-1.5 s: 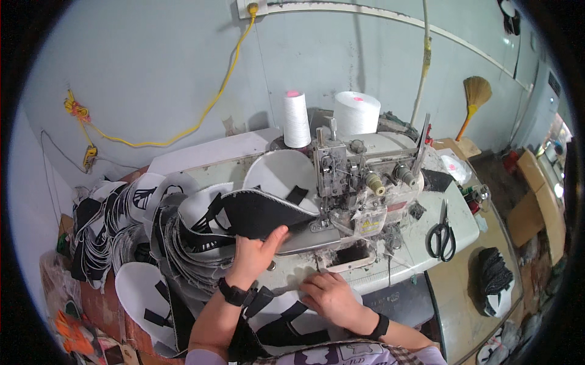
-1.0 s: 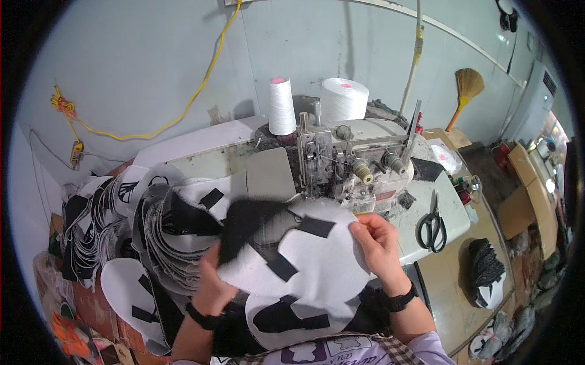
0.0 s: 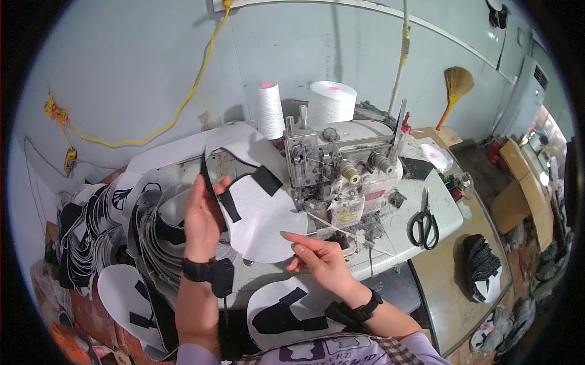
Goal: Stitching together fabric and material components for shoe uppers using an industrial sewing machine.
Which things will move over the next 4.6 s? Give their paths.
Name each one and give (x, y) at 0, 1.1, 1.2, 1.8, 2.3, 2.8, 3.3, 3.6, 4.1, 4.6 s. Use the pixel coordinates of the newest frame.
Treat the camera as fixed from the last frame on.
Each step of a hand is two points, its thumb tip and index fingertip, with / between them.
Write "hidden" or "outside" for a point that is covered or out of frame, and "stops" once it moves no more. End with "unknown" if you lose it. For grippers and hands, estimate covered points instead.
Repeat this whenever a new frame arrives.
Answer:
black and white shoe upper: (256, 196) (297, 239) (297, 236) (241, 194) (243, 198) (205, 204) stops
black and white shoe upper: (288, 315) (288, 315) (288, 315) (288, 315) (288, 315) (279, 240) (253, 205) (243, 232) (276, 211) (287, 245)
left hand: (195, 180)/(214, 187) (233, 232)/(264, 233) (235, 230)/(263, 231) (222, 232)/(230, 231) (232, 214)/(225, 228) (237, 266)/(232, 256) (204, 181)/(228, 183) (213, 258)/(211, 238) (250, 268)/(258, 266) (223, 219)/(255, 226)
right hand: (297, 250)/(285, 237) (311, 265)/(302, 247) (311, 263)/(303, 246) (309, 250)/(296, 229) (302, 285)/(299, 273) (330, 233)/(330, 227) (303, 246)/(293, 235) (299, 251)/(286, 237) (312, 271)/(301, 251) (309, 268)/(303, 244)

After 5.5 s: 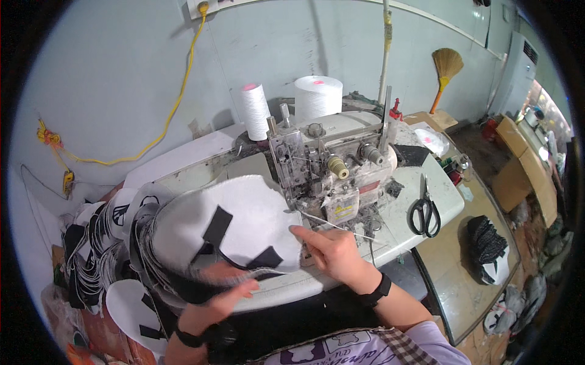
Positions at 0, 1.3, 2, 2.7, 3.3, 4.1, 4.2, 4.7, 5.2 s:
black and white shoe upper: (224, 235) (205, 218) stops
pile of stitched shoe uppers: (151, 251) (151, 251) (172, 260) (126, 216) (167, 207) stops
black and white shoe upper: (139, 317) (139, 317) (139, 317) (95, 280) hidden hidden hidden hidden hidden
stack of black and white shoe uppers: (487, 248) (487, 248) (487, 248) (487, 248) (487, 248) (492, 257) (497, 260) (458, 267) (436, 263)
left hand: (251, 292)/(250, 281) (195, 296)/(192, 303) (201, 294)/(172, 282) (128, 257)/(114, 249) (198, 283)/(192, 276) (391, 278)/(392, 274) (397, 276)/(398, 271) (447, 271)/(442, 249) (417, 253)/(416, 253)

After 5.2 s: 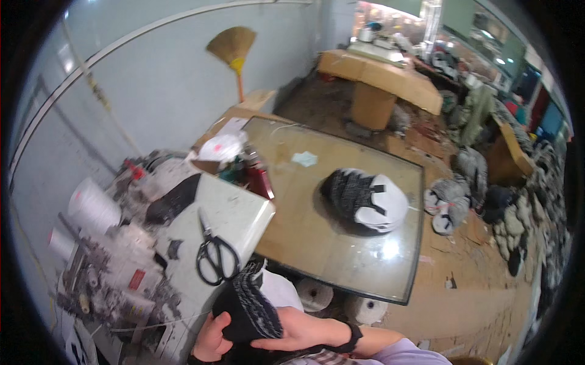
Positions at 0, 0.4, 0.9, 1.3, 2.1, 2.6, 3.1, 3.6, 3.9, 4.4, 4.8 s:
black and white shoe upper: hidden hidden hidden hidden hidden (351, 201) (351, 201) (351, 201) (351, 201) (352, 192) (343, 222)
stack of black and white shoe uppers: (256, 303) (223, 328) (232, 319) (233, 318) (222, 327) (211, 351) (243, 334) (239, 325) (239, 305) (250, 312) (243, 312)
stack of black and white shoe uppers: (367, 201) (367, 201) (367, 201) (366, 197) (375, 227) (263, 302) (281, 297) (272, 302) (265, 293) (270, 310) (269, 303)
small stack of black and white shoe uppers: hidden hidden hidden hidden (336, 212) (336, 212) (336, 212) (336, 212) (336, 212) (347, 195) (338, 225)
left hand: (221, 309)/(239, 296) (175, 333)/(193, 321) (158, 336)/(184, 325) (157, 334)/(180, 321) (175, 324)/(200, 298) (201, 328)/(219, 305) (201, 331)/(228, 312) (210, 344)/(226, 312) (195, 337)/(221, 317) (172, 346)/(191, 336) (179, 336)/(196, 327)
right hand: (260, 344)/(251, 323) (236, 267)/(229, 250) (320, 215)/(327, 202) (351, 202)/(358, 199) (406, 246)/(391, 228) (274, 360)/(249, 325) (260, 364)/(250, 317) (256, 356)/(256, 297) (246, 356)/(237, 299) (334, 184)/(338, 188) (341, 211)/(338, 209)

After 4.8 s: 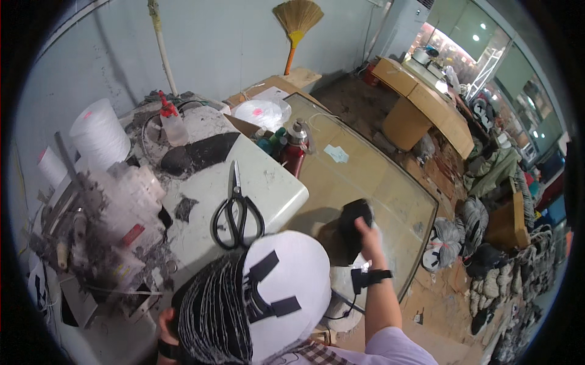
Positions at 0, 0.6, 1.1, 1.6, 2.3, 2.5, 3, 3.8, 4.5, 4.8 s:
black and white shoe upper: (360, 230) (296, 362) (166, 359) outside (137, 359) (94, 327) (61, 293) (60, 288) (69, 301) (62, 307)
stack of black and white shoe uppers: (249, 299) outside outside outside outside stops
stack of black and white shoe uppers: (270, 292) (215, 361) hidden hidden hidden hidden hidden hidden hidden hidden
small stack of black and white shoe uppers: (358, 232) outside outside outside hidden hidden hidden hidden hidden hidden
left hand: (161, 305)/(182, 298) outside/(159, 346) outside (133, 343)/(136, 332) (86, 313)/(78, 294) (81, 332)/(73, 310) unknown
right hand: (363, 219)/(357, 215) outside/(276, 362) outside outside/(121, 341) (137, 306)/(137, 304) (115, 296)/(110, 286) (108, 315)/(99, 305) (123, 339)/(101, 328) (127, 322)/(100, 312) (115, 310)/(95, 301)

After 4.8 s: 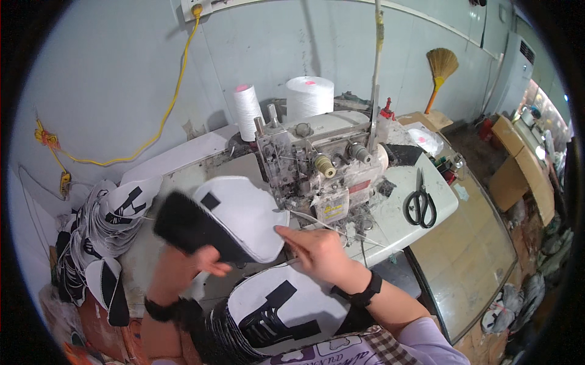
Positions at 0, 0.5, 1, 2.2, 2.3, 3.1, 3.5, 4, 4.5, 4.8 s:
black and white shoe upper: (224, 221) (216, 180) (169, 247) (169, 247) (169, 247) (169, 247) (169, 247) (169, 247) hidden hidden
black and white shoe upper: (283, 308) (285, 310) (253, 223) (225, 205) (227, 205) (222, 208) (225, 202) (175, 233) stops
black and white shoe upper: hidden hidden (290, 306) (290, 306) (290, 306) (290, 306) (288, 300) (261, 250) (222, 207) (245, 240)
left hand: (213, 248)/(219, 246) (215, 201)/(215, 203) (220, 237)/(238, 215) (236, 265)/(243, 243) (231, 261)/(242, 239) (204, 232)/(208, 233) (247, 229)/(245, 226) (212, 258)/(218, 253) (165, 203)/(179, 197) (248, 304)/(246, 290)
right hand: (294, 245)/(280, 230) (308, 275)/(305, 264) (303, 243)/(297, 218) (294, 273)/(278, 255) (294, 272)/(278, 254) (293, 246)/(280, 229) (306, 262)/(304, 248) (319, 230)/(314, 217) (281, 247)/(268, 236) (298, 255)/(279, 241)

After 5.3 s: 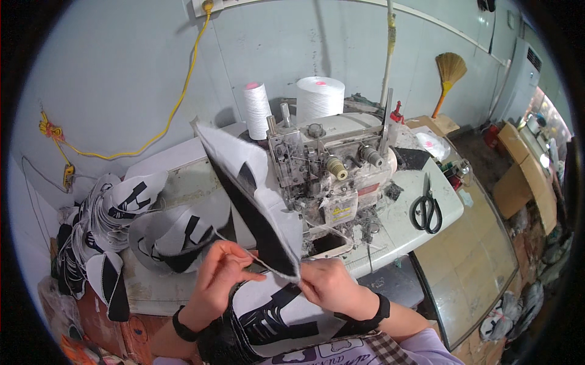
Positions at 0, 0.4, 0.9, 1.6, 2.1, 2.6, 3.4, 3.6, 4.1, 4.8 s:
black and white shoe upper: (256, 205) (260, 244) (233, 214) (195, 217) (178, 231) (178, 231) (178, 231) (178, 231) (178, 231) hidden
black and white shoe upper: (283, 312) (283, 312) (283, 312) (291, 301) (244, 216) (250, 244) (265, 243) (256, 214) (242, 228) (171, 220)
black and white shoe upper: hidden hidden hidden hidden (284, 317) (284, 317) (284, 317) (284, 317) (284, 317) (269, 256)
left hand: (239, 261)/(249, 249) (209, 214)/(237, 219) (210, 228)/(216, 230) (197, 235)/(187, 245) (195, 186)/(219, 191) (247, 307)/(248, 298) (214, 219)/(241, 222) (210, 201)/(224, 200) (264, 266)/(265, 260) (227, 257)/(241, 242)
right hand: (299, 279)/(285, 259) (310, 263)/(296, 240) (301, 245)/(289, 229) (333, 254)/(336, 252) (301, 241)/(290, 232) (301, 252)/(287, 240) (309, 261)/(296, 240) (308, 258)/(294, 239) (312, 254)/(311, 241) (320, 239)/(314, 222)

